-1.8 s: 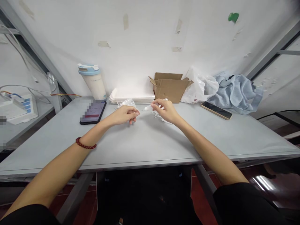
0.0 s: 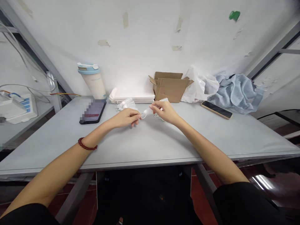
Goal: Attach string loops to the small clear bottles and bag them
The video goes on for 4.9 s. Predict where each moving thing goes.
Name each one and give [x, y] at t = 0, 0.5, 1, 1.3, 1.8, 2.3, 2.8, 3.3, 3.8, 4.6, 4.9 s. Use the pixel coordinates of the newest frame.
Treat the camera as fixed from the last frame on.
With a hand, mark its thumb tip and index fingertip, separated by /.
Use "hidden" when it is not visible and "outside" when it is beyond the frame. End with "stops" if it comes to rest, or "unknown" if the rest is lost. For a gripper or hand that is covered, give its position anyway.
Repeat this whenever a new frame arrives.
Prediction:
small clear bottle with string loop: [147, 111] [147, 113] [147, 112] [146, 111] [146, 113] [146, 113] [146, 112] [144, 114] [133, 109] [131, 119] [130, 119]
small clear bottle with string loop: [130, 120] [130, 120] [130, 120] [130, 120] [130, 120] [130, 120] [130, 120] [130, 120] [130, 120] [123, 126] [121, 128]
left hand: [143, 117]/[140, 123] [143, 118]/[139, 125] [141, 116]/[140, 121] [139, 114]/[140, 118] [141, 115]/[139, 120] [142, 116]/[140, 121] [141, 114]/[138, 120] [141, 115]/[138, 120] [128, 108]/[123, 113] [125, 118]/[119, 121] [125, 114]/[118, 119]
right hand: [150, 106]/[152, 112] [149, 108]/[151, 114] [150, 107]/[150, 113] [150, 107]/[149, 111] [150, 107]/[149, 113] [149, 109]/[149, 115] [149, 107]/[151, 115] [147, 110]/[146, 115] [151, 109]/[150, 106] [160, 111]/[158, 109] [162, 112]/[159, 109]

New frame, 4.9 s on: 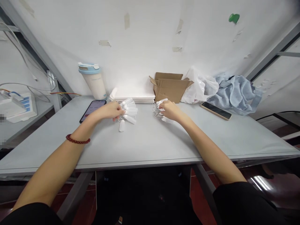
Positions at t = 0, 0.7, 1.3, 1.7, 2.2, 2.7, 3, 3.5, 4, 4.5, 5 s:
small clear bottle with string loop: hidden hidden hidden [160, 113] [156, 112] [150, 115] [149, 116] [148, 117] [148, 117] [149, 117] [149, 115]
small clear bottle with string loop: hidden [168, 121] [168, 123] [164, 126] [166, 127] stops
left hand: [125, 114]/[118, 119] [124, 111]/[119, 115] [127, 112]/[121, 116] [128, 112]/[123, 117] [140, 115]/[140, 112] [142, 114]/[142, 116] [141, 115]/[141, 118] [144, 118]/[143, 122] [144, 119]/[143, 122] [145, 121]/[144, 124] [143, 116]/[142, 121]
right hand: [162, 112]/[159, 110] [166, 112]/[164, 112] [166, 113]/[163, 114] [164, 114]/[160, 113] [152, 112]/[149, 112] [149, 117]/[146, 117] [149, 119]/[146, 118] [148, 118]/[145, 118] [148, 119]/[144, 119] [148, 119]/[144, 121] [147, 116]/[147, 111]

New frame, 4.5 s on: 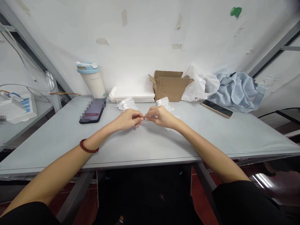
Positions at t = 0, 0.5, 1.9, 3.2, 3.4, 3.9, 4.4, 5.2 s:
small clear bottle with string loop: [149, 116] [148, 114] [148, 111] [145, 112] [140, 108] [130, 110] [130, 113] hidden
small clear bottle with string loop: [166, 126] [166, 126] [166, 126] [166, 126] [166, 126] [166, 126] [165, 128] [146, 121]
left hand: [144, 120]/[144, 123] [143, 116]/[142, 120] [142, 111]/[138, 119] [141, 114]/[138, 118] [135, 108]/[131, 113] [124, 109]/[121, 113] [121, 109]/[115, 114] [142, 118]/[141, 122]
right hand: [148, 118]/[144, 120] [146, 115]/[147, 110] [148, 111]/[148, 111] [144, 112]/[145, 114] [147, 113]/[147, 110] [158, 120]/[163, 120] [161, 125]/[164, 125] [149, 123]/[150, 122]

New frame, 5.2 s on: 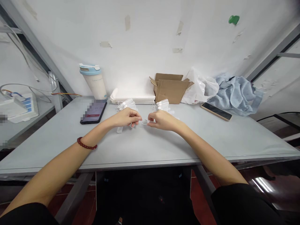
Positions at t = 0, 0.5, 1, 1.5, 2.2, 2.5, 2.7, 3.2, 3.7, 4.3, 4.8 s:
small clear bottle with string loop: [148, 122] [147, 124] [147, 124] [147, 127] [148, 115] [148, 115] [147, 115] [147, 113] [146, 115] stops
left hand: [143, 120]/[141, 124] [144, 121]/[144, 124] [144, 122]/[144, 125] [142, 126]/[143, 130] [142, 115]/[140, 119] [142, 117]/[141, 121] [142, 117]/[140, 121] [140, 112]/[139, 117] [141, 117]/[139, 121] stops
right hand: [149, 124]/[150, 123] [147, 124]/[149, 123] [148, 125]/[150, 125] [147, 128]/[148, 129] [146, 117]/[151, 118] [145, 118]/[150, 119] [146, 118]/[149, 119] [146, 116]/[150, 117] [145, 118]/[149, 120] stops

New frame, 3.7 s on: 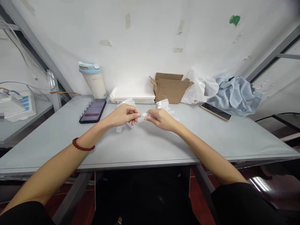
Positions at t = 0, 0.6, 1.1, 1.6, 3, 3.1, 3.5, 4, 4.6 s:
small clear bottle with string loop: [146, 115] [147, 115] [146, 116] [146, 119] [131, 107] [131, 107] [131, 107] hidden hidden
small clear bottle with string loop: hidden hidden hidden hidden [162, 110] [162, 110] [160, 110] [154, 113] [152, 114]
left hand: [142, 116]/[139, 121] [142, 115]/[138, 121] [141, 117]/[137, 121] [141, 120]/[139, 124] [120, 103]/[119, 105] [121, 103]/[121, 105] [128, 105]/[128, 108] [141, 113]/[141, 111] [143, 119]/[142, 122]
right hand: [145, 118]/[149, 119] [144, 118]/[148, 119] [144, 119]/[147, 119] [144, 121]/[147, 122] [164, 113]/[159, 112] [163, 113]/[159, 112] [159, 111]/[157, 109] [154, 112]/[153, 115] [152, 111]/[152, 116]

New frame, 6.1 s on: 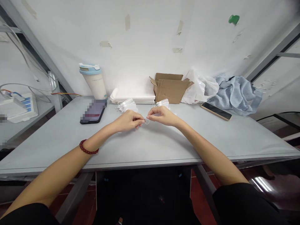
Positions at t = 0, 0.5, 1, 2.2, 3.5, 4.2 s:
small clear bottle with string loop: [150, 117] [149, 122] [148, 124] [149, 116] [151, 115] [132, 108]
left hand: [145, 122]/[144, 126] [144, 126]/[140, 131] [143, 127]/[140, 133] [145, 120]/[144, 127] [145, 115]/[142, 123] [127, 103]/[124, 107]
right hand: [148, 117]/[149, 120] [146, 122]/[147, 125] [145, 124]/[146, 126] [146, 116]/[149, 120] [149, 113]/[152, 118] [159, 108]/[160, 109]

